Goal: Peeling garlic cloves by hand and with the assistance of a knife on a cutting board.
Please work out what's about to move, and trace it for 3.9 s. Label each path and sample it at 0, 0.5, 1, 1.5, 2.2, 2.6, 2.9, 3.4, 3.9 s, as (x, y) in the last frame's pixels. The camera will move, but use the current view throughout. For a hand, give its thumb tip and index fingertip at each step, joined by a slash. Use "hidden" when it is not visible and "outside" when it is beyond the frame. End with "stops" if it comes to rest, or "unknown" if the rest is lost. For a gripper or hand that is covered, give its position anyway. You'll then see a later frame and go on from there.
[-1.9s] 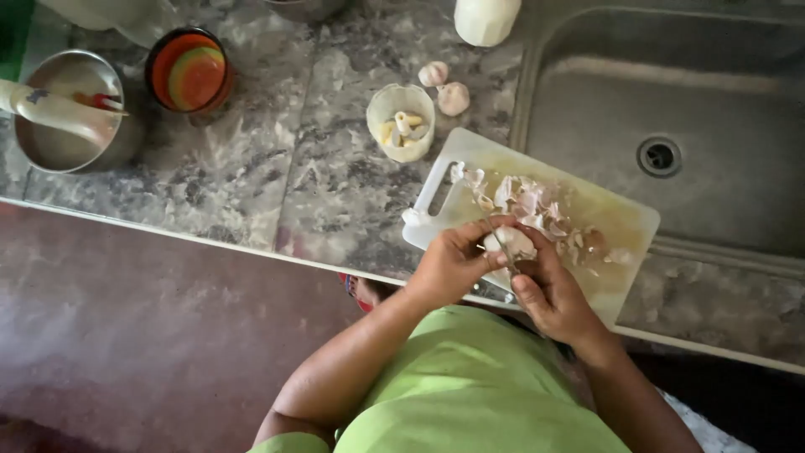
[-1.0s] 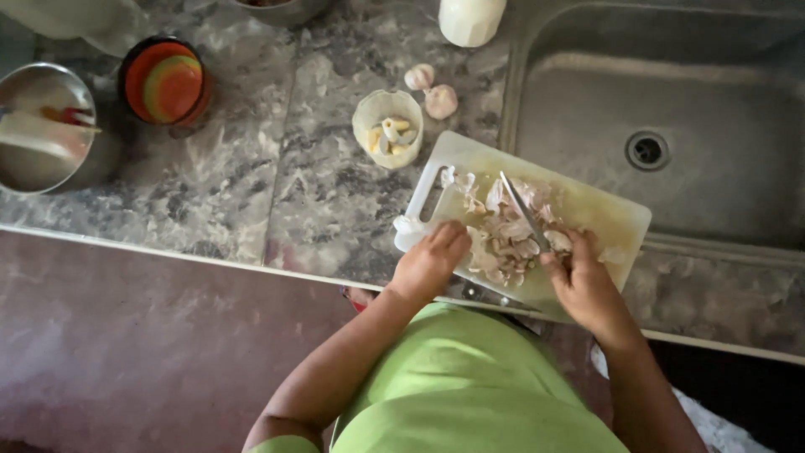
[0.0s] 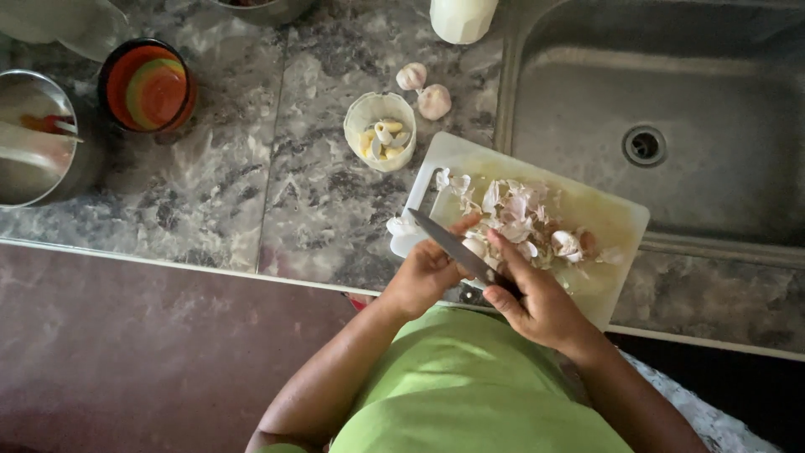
kitchen knife with black handle: (491, 276) (487, 264) (509, 244) (493, 272) (491, 279) (505, 282) (505, 279) (497, 296) (501, 288)
garlic clove: (475, 244) (467, 258) (478, 262) (476, 258) (477, 257) (477, 255) (479, 254) (478, 267) (491, 271)
left hand: (481, 260)/(488, 221) (480, 264)/(479, 251) (477, 265)/(486, 244) (470, 257)/(469, 245) (479, 267)/(468, 263) (486, 266)/(480, 246) (484, 265)/(477, 238) (486, 276)/(478, 259) (489, 280)/(486, 276)
right hand: (488, 292)/(489, 231) (488, 278)/(478, 233) (516, 258)/(508, 228) (496, 285)/(486, 242) (503, 293)/(484, 248) (515, 290)/(497, 244) (513, 290)/(494, 250) (501, 311)/(486, 255) (500, 306)/(501, 263)

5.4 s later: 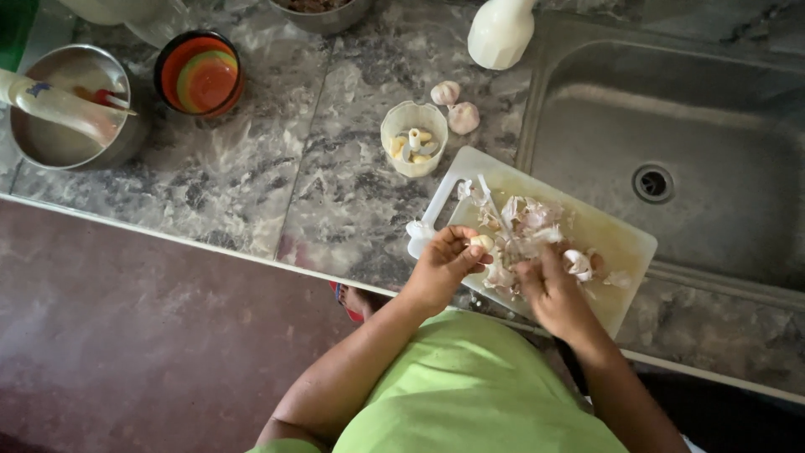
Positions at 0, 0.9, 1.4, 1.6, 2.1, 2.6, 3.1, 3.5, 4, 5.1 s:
kitchen knife with black handle: (521, 258) (512, 270) (513, 260) (496, 275) (496, 281) (497, 278) (517, 279) (523, 273) (500, 276) (504, 280)
garlic clove: (482, 243) (492, 251) (484, 249) (487, 256) (483, 265) (484, 266) (494, 265) (489, 263) (484, 262) (491, 265)
left hand: (479, 248)/(477, 235) (484, 253)/(493, 234) (478, 251)/(480, 240) (492, 263)/(483, 254) (493, 287)/(485, 261) (498, 281)/(480, 264) (501, 276)/(493, 255) (495, 271)/(488, 253) (490, 265)/(485, 252) (503, 272)/(497, 250)
right hand: (513, 270)/(522, 251) (507, 278)/(495, 243) (512, 273)/(515, 235) (500, 290)/(494, 249) (507, 306)/(482, 260) (502, 293)/(488, 258) (527, 284)/(501, 260) (523, 294)/(515, 249) (508, 293)/(498, 254) (506, 293)/(500, 257)

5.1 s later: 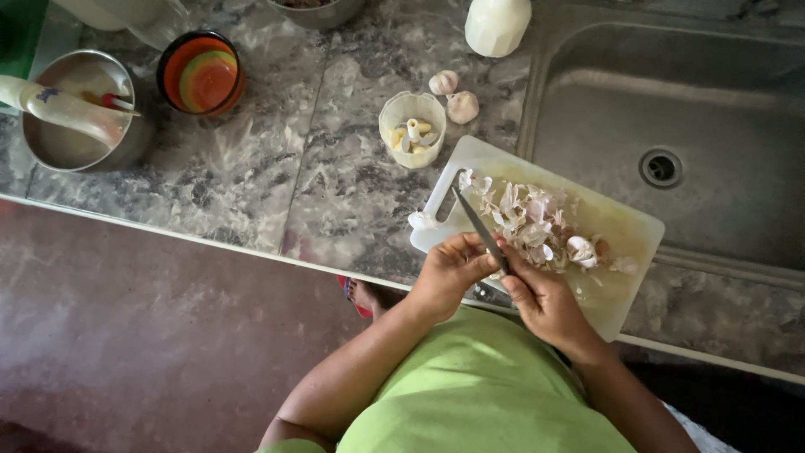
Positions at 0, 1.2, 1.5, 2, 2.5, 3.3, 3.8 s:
kitchen knife with black handle: (504, 267) (516, 279) (511, 279) (507, 275) (512, 262) (505, 278) (504, 276)
left hand: (503, 259)/(498, 238) (488, 246)/(498, 242) (492, 248)/(493, 238) (496, 253)/(490, 247) (502, 256)/(492, 233) (505, 262)/(497, 241) (496, 262)/(481, 255)
right hand: (507, 280)/(500, 244) (516, 295)/(513, 244) (519, 291)/(508, 252) (512, 290)/(498, 253) (516, 271)/(505, 239) (504, 290)/(502, 241) (503, 288)/(498, 244)

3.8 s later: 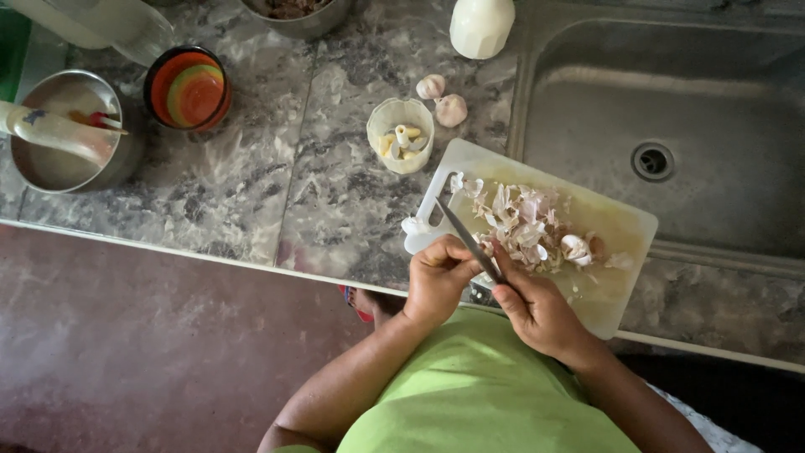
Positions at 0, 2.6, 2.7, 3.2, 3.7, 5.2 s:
kitchen knife with black handle: (498, 278) hidden (528, 220) (558, 260) (522, 268) (530, 253)
garlic clove: (485, 252) hidden hidden (497, 245) (510, 248) (509, 233)
left hand: (489, 264)/(474, 258) (508, 235)/(507, 221) (499, 242)/(500, 226) (492, 239)/(500, 225) (520, 261)/(515, 243) (509, 234)/(510, 225)

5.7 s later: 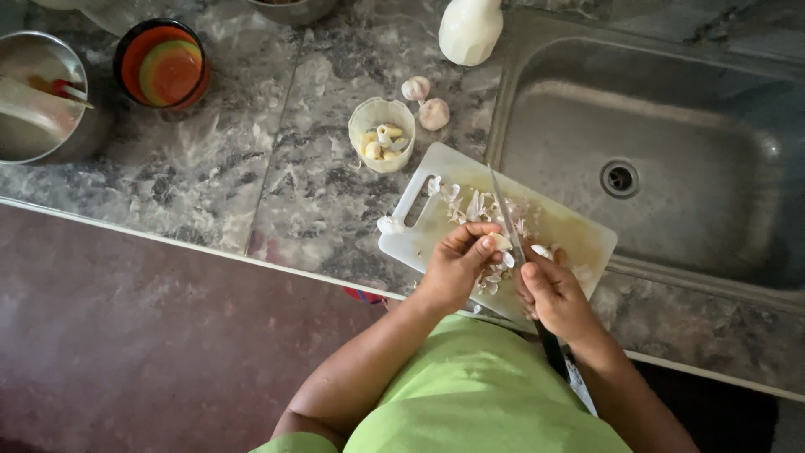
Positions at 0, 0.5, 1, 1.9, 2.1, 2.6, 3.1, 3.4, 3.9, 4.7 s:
kitchen knife with black handle: (522, 264) (517, 268) (533, 254) (495, 248) (516, 251) (503, 267) (537, 303) (551, 310) (583, 292) (539, 270)
partial garlic bulb: (543, 253) (543, 253) (543, 253) (543, 253) (543, 253) (543, 253) (543, 253) (543, 253) (561, 261) (529, 267)
garlic clove: (499, 242) (497, 247) (471, 247) (478, 230) (482, 225) hidden hidden hidden hidden hidden
left hand: (492, 238)/(497, 227) (504, 256)/(499, 232) (457, 238)/(475, 238) (475, 225)/(477, 217) (477, 222)/(480, 211) (393, 150)/(397, 136) (460, 269)/(459, 242) (508, 266)/(515, 244) (539, 274)/(557, 248) (531, 273)/(520, 257)
right hand: (529, 267)/(510, 265) (525, 273)/(506, 246) (539, 254)/(531, 242) (493, 259)/(488, 233) (523, 250)/(499, 231) (502, 279)/(506, 245) (548, 291)/(523, 279) (554, 301)/(535, 307) (584, 301)/(584, 277) (546, 272)/(526, 258)

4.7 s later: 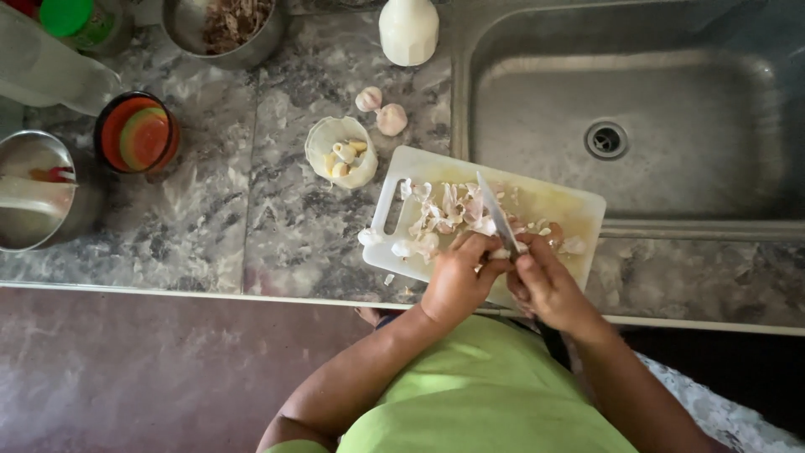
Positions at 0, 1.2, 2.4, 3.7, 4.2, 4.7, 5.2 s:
kitchen knife with black handle: (517, 254) (476, 266) (483, 266) (505, 252) (477, 262) (473, 272) (479, 265)
garlic clove: hidden (469, 246) (467, 272) (444, 228) (448, 240) (436, 252) (443, 252)
left hand: (509, 259)/(496, 245) (469, 251)/(469, 230) (473, 271)/(478, 268) (442, 230)/(451, 217) (459, 242)/(464, 230) (456, 250)/(456, 244) (465, 255)/(467, 244)
right hand: (523, 255)/(504, 244) (478, 278)/(476, 231) (477, 281)/(484, 252) (509, 250)/(489, 260) (471, 270)/(465, 223) (470, 279)/(460, 253) (483, 281)/(475, 238)

